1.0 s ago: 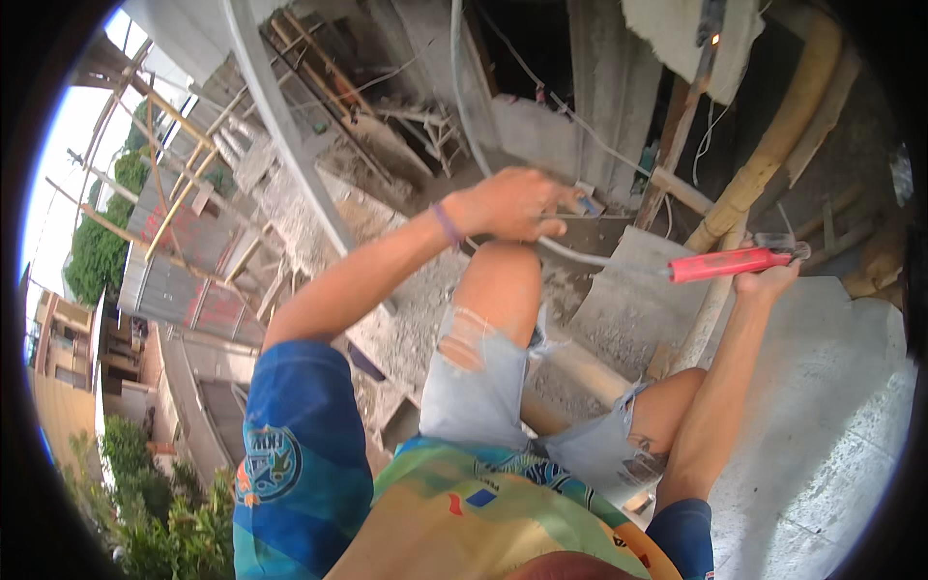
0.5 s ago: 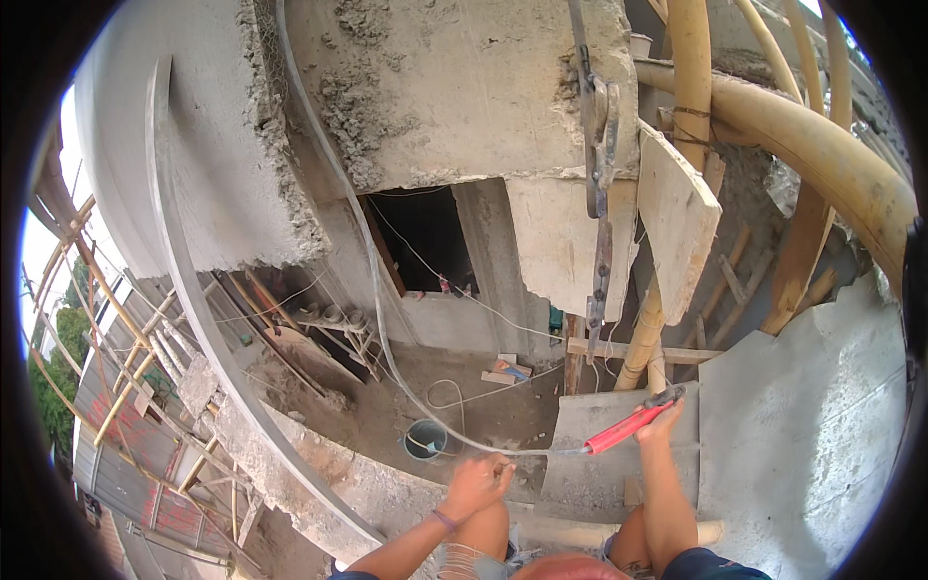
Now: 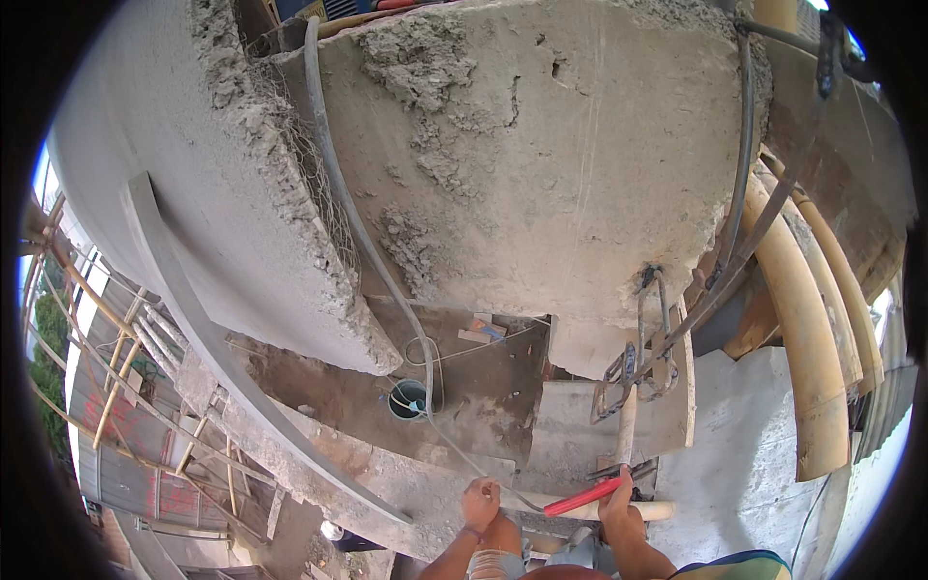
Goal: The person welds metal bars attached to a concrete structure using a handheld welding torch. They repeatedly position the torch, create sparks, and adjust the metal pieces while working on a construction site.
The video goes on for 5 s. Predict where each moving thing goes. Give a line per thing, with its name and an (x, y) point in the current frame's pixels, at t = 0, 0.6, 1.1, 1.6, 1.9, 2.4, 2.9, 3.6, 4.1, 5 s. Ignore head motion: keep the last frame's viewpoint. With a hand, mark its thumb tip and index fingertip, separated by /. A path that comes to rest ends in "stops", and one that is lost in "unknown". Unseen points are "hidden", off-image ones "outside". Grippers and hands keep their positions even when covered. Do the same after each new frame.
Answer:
red-handled welding electrode holder: (594, 493) (556, 556) (544, 554) (535, 474) (512, 552) (571, 571) outside (585, 565) (539, 474) outside
left hand: (498, 482)/(494, 479) (295, 43)/(176, 4) (280, 64)/(183, 33) (284, 70)/(194, 41) (302, 62)/(196, 31) (293, 90)/(194, 58) (295, 71)/(193, 42) (225, 114)/(132, 74) (266, 108)/(177, 22) (147, 105)/(136, 68)
right hand: (624, 468)/(617, 468) (538, 569)/(554, 543) (509, 575)/(532, 533) (435, 514)/(512, 418) (441, 579)/(495, 514) outside/(569, 559) outside (554, 577)/outside (480, 515)/(543, 519) (354, 68)/(509, 13)

